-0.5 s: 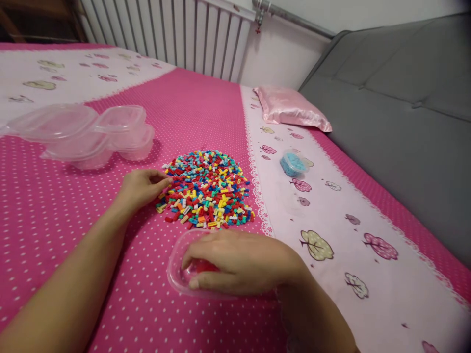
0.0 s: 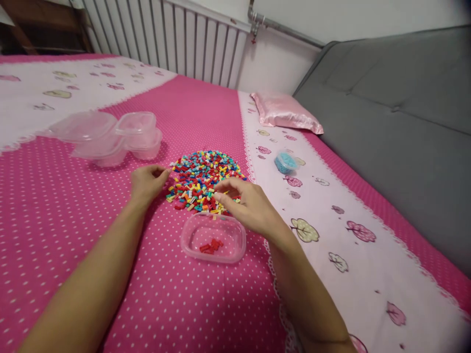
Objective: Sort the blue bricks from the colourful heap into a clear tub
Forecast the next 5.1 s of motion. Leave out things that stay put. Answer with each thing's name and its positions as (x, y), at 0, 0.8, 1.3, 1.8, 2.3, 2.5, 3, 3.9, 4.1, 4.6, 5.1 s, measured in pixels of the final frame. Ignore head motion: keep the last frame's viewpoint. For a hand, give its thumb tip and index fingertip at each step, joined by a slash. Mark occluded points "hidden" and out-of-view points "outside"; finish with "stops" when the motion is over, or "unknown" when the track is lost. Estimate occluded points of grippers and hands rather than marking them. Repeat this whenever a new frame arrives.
single small red brick: hidden hidden hidden hidden hidden hidden hidden (253, 205) (246, 203) (208, 234) (208, 234)
left hand: (169, 171)/(168, 174) (134, 319)/(129, 269) (138, 318)/(130, 268) (137, 319)/(129, 269) (134, 319)/(131, 267) (135, 271)/(146, 250) (206, 261)/(201, 206) (215, 251)/(203, 212) stops
right hand: (216, 196)/(213, 193) (318, 278)/(323, 260) (319, 280)/(323, 262) (336, 288)/(337, 268) (380, 289)/(390, 278) (323, 234)/(322, 219) (250, 184)/(244, 180) (257, 208)/(257, 205) (246, 207)/(249, 204) (257, 195)/(252, 192) (252, 199)/(247, 197)

